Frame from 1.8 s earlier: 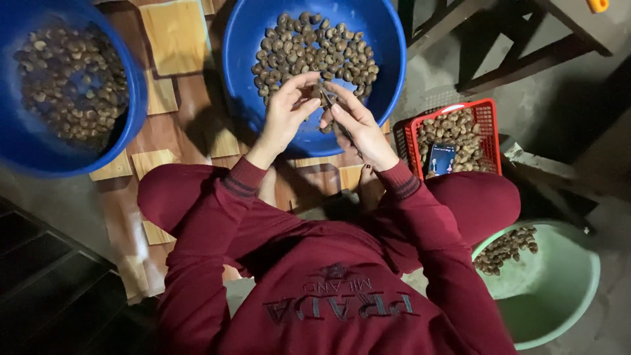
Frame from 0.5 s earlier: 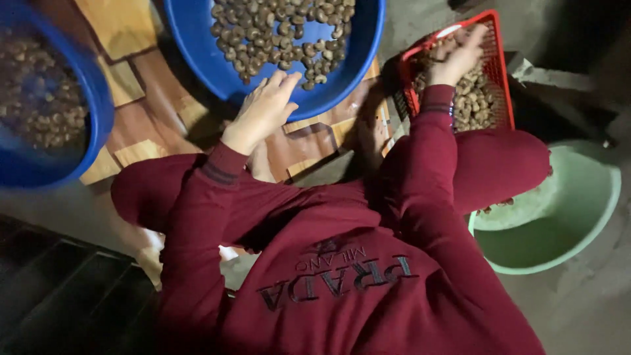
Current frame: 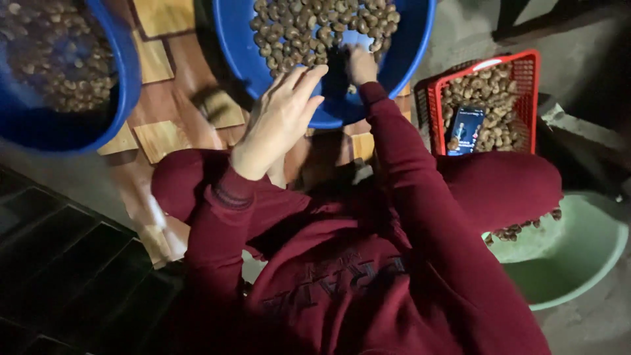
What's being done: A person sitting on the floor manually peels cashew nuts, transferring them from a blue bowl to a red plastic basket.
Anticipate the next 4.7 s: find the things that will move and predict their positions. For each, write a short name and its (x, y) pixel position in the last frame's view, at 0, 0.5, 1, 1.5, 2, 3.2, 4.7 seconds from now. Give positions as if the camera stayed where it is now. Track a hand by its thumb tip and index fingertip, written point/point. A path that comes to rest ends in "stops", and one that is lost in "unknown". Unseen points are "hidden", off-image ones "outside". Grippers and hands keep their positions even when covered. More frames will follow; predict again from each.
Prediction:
small dark peeling knife: (468, 60) (426, 58) (366, 54) (349, 62) (352, 55) (351, 67) (345, 64)
brown cashew nut: hidden hidden (339, 76) (331, 56) (330, 51) (331, 56) (326, 63)
left hand: (318, 98)/(324, 65) (328, 75)/(332, 48) (336, 80)/(342, 58) (326, 71)/(327, 41) (316, 62)/(325, 34) (324, 65)/(322, 39) (312, 62)/(330, 54)
right hand: (347, 54)/(345, 45) (346, 60)/(345, 56) (358, 70)/(352, 71) (354, 70)/(343, 48) (354, 70)/(344, 38) (345, 75)/(341, 37) (355, 73)/(342, 44)

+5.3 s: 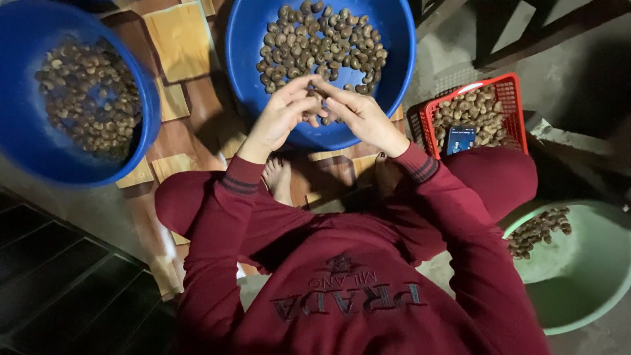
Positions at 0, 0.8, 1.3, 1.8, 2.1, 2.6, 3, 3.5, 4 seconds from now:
small dark peeling knife: (324, 98) (329, 98) (331, 91) (333, 94) stops
left hand: (311, 96)/(320, 81) (308, 88)/(306, 71) (314, 99)/(309, 73) (312, 98)/(312, 74) (310, 95)/(309, 71) (309, 94)/(309, 76) (310, 96)/(311, 77) (314, 90)/(312, 77) (315, 91)/(313, 82)
right hand: (329, 99)/(317, 80) (331, 98)/(323, 80) (336, 93)/(323, 75) (331, 97)/(320, 76) (332, 96)/(324, 70) (329, 99)/(323, 72) (341, 90)/(331, 69) (337, 92)/(328, 77) (339, 93)/(330, 81)

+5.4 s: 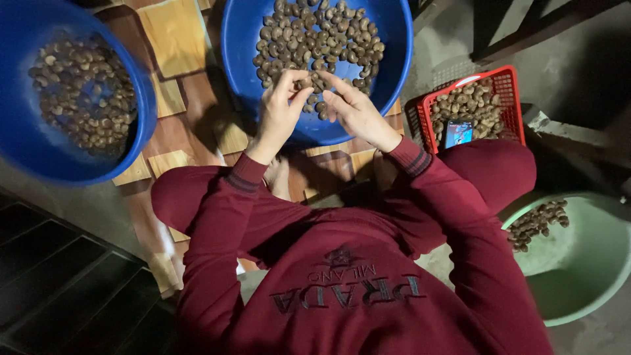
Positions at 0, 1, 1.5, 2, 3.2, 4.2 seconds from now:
brown cashew nut: (306, 83) (303, 78) (306, 79) (306, 76) (308, 74) (310, 70)
left hand: (309, 87)/(305, 74) (306, 89)/(301, 71) (308, 89)/(306, 72) (307, 89)/(301, 68) (305, 84)/(303, 59) (297, 79)/(308, 65)
right hand: (329, 91)/(321, 75) (328, 93)/(319, 70) (328, 92)/(320, 70) (332, 90)/(323, 63) (338, 84)/(319, 66) (332, 86)/(319, 61)

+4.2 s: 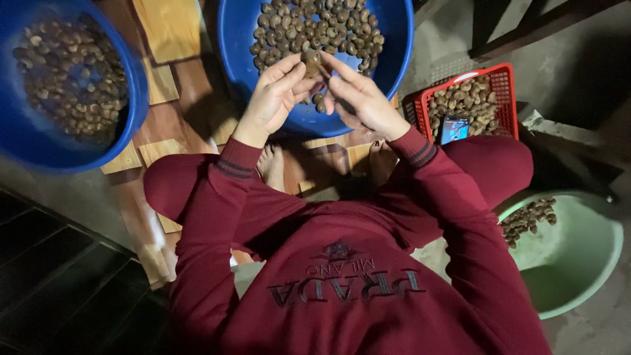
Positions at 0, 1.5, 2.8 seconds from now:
small dark peeling knife: (332, 84) (321, 79) (323, 69)
right hand: (335, 79)/(321, 53) (324, 89)/(317, 61) (329, 80)/(329, 49)

